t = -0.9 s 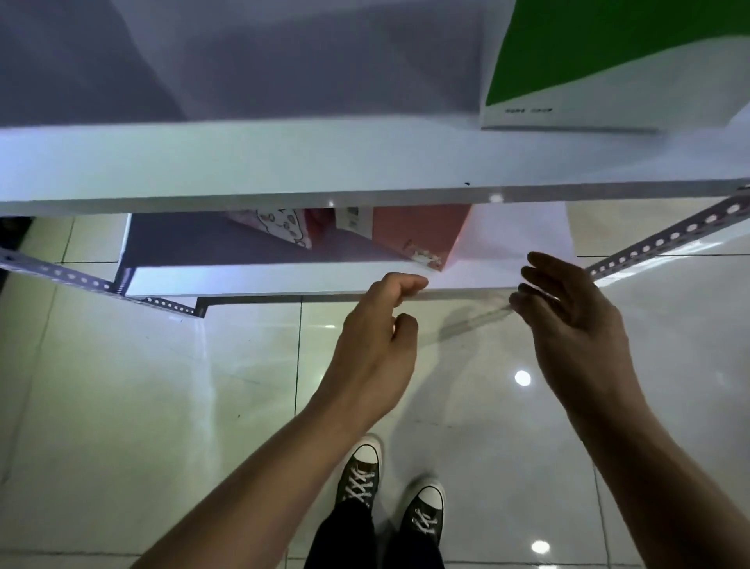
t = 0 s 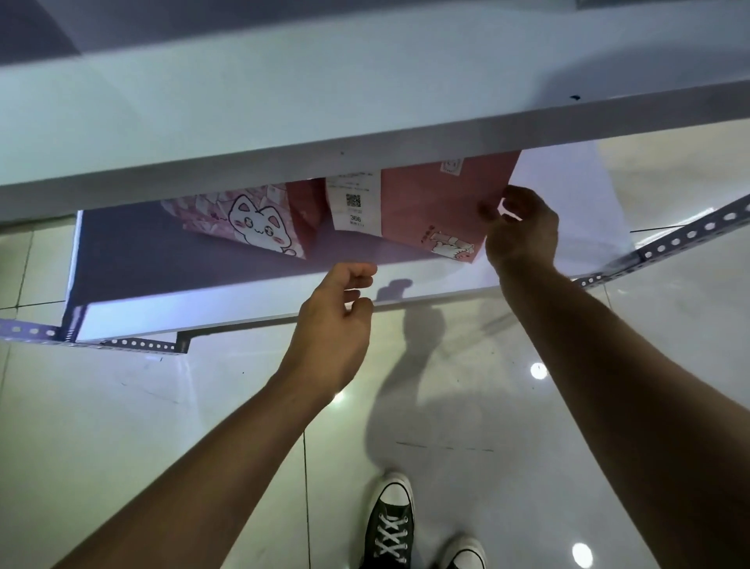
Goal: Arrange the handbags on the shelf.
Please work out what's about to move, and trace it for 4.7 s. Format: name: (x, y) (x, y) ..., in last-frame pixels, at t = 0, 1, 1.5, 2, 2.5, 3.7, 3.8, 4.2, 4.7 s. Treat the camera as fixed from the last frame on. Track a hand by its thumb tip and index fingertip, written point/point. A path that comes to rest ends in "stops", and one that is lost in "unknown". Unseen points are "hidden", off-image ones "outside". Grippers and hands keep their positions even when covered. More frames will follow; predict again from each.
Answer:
plain pink bag with long receipt: (422, 205) (518, 402) outside hidden hidden outside outside outside outside
left hand: (356, 298)/(376, 270) (357, 455)/(380, 404) unknown
right hand: (486, 202)/(494, 191) (732, 400)/(689, 396) outside unknown

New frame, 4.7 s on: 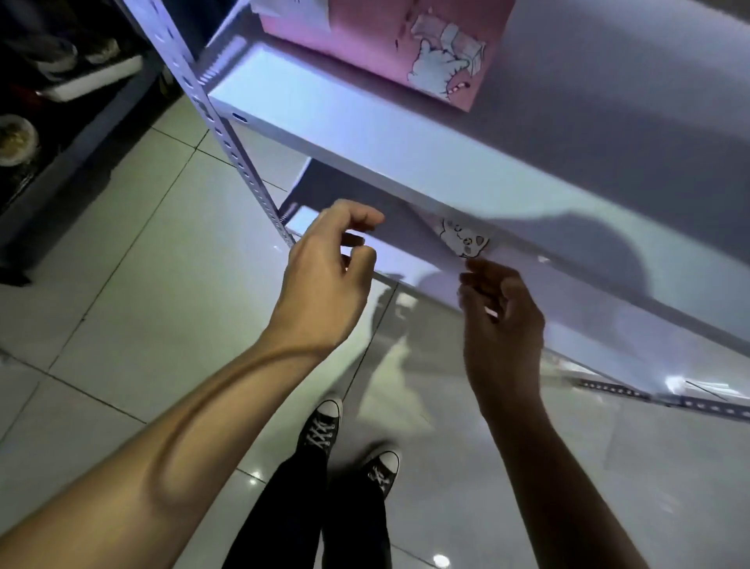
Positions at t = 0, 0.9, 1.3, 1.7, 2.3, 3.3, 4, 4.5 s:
pink patterned bag with white cat: (455, 233) (458, 215) (466, 268) (476, 338) outside outside outside outside
left hand: (352, 251)/(379, 221) (367, 304)/(387, 288) (370, 312)/(387, 289) (401, 323)/(404, 300) (463, 525)/(485, 490) (707, 197)/(722, 109) (612, 136)/(615, 74) (607, 128)/(590, 100)
right hand: (467, 291)/(471, 266) (498, 238)/(493, 238) (511, 306)/(499, 308) (538, 387)/(522, 387) outside outside outside outside

